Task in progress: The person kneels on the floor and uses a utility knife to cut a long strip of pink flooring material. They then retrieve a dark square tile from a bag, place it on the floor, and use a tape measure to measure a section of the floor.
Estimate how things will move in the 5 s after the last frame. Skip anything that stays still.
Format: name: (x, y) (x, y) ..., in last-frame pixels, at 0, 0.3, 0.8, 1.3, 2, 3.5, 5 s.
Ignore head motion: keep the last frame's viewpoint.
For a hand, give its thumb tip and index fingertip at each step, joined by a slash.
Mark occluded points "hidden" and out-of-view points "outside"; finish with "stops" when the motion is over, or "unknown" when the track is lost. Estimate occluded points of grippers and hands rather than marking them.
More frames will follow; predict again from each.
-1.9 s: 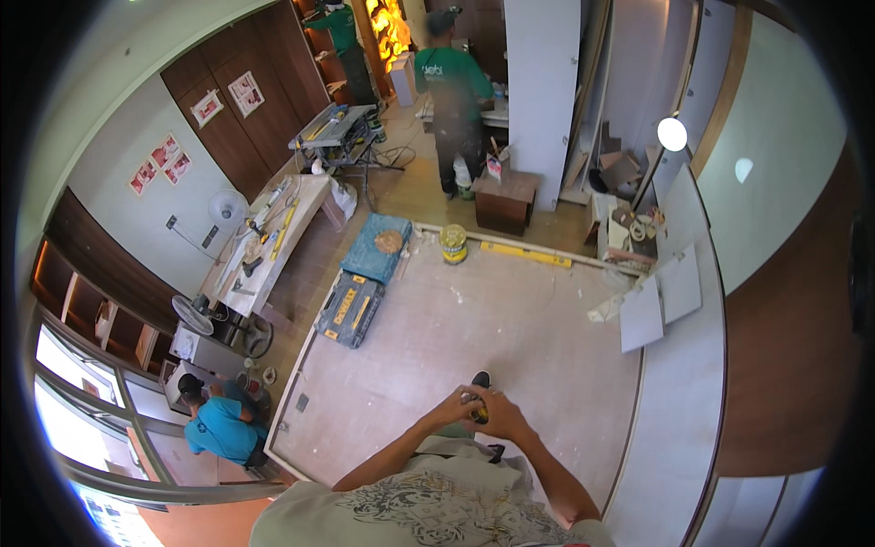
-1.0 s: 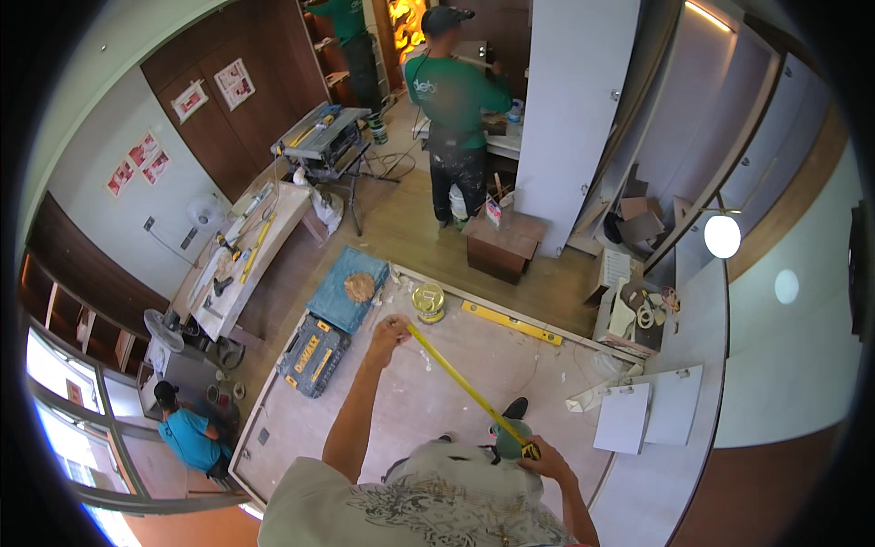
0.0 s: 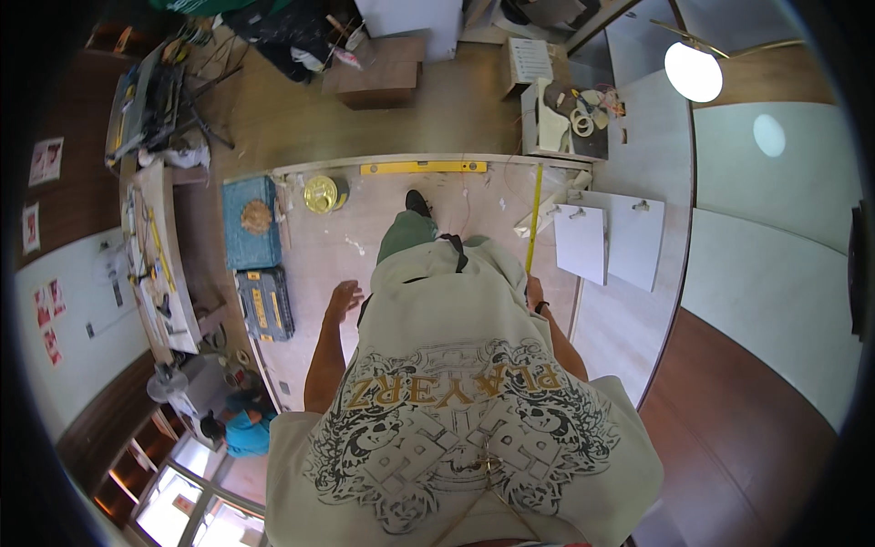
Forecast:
yellow and black tape measure: (528, 289) (514, 229) (515, 173) (516, 113) (555, 115) (596, 80) (553, 96)
left hand: (353, 280)/(354, 279) (318, 175)/(323, 174) (337, 212)/(340, 213) (386, 89)/(386, 90) (446, 41)/(445, 43) (483, 63)/(483, 65) (478, 60)/(477, 62)
right hand: (519, 266)/(521, 270) (509, 214)/(508, 218) (512, 153)/(515, 160) (510, 105)/(515, 107) (547, 105)/(554, 117) (590, 74)/(601, 86) (555, 94)/(551, 100)

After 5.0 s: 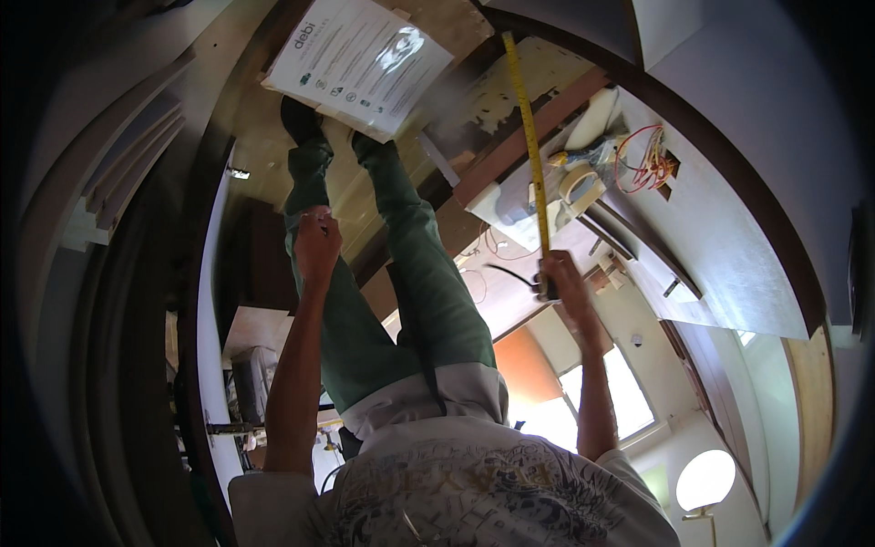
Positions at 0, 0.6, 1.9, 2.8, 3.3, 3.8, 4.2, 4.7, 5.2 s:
yellow and black tape measure: (548, 280) (387, 236) (410, 206) (416, 207) (416, 209) (416, 208) (418, 207) (415, 207) (401, 223)
left hand: (325, 218)/(324, 212) (318, 231)/(318, 225) (319, 237)/(320, 233) stops
right hand: (547, 259)/(542, 261) (387, 228)/(396, 219) (422, 186)/(427, 190) (427, 186)/(431, 192) (428, 185)/(435, 192) (429, 185)/(435, 191) (432, 187)/(437, 192) (425, 188)/(431, 192) (408, 207)/(412, 205)

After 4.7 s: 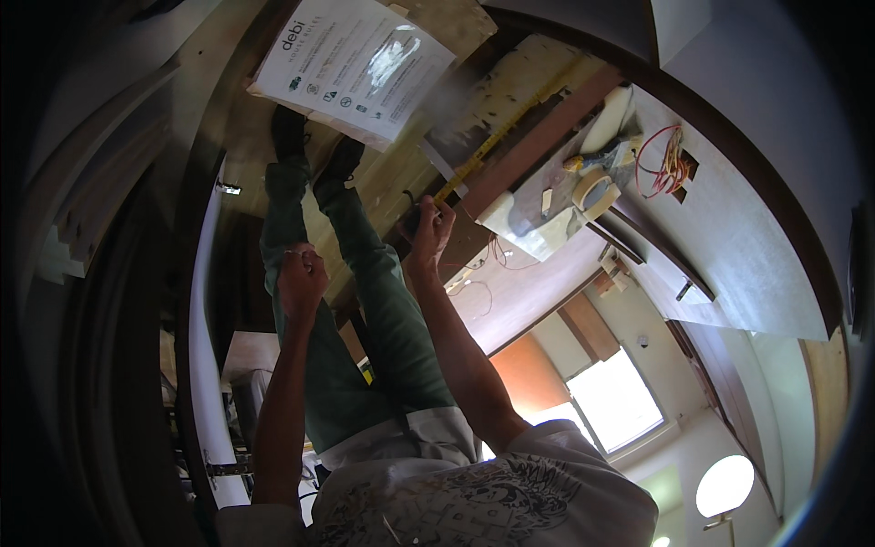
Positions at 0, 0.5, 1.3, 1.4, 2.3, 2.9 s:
yellow and black tape measure: (418, 219) (403, 236) (417, 237) (416, 237) (402, 239) (422, 247)
right hand: (429, 198)/(434, 201) (410, 219)/(414, 216) (426, 223)/(427, 218) (426, 221)/(425, 217) (398, 225)/(409, 219) (414, 237)/(427, 232)

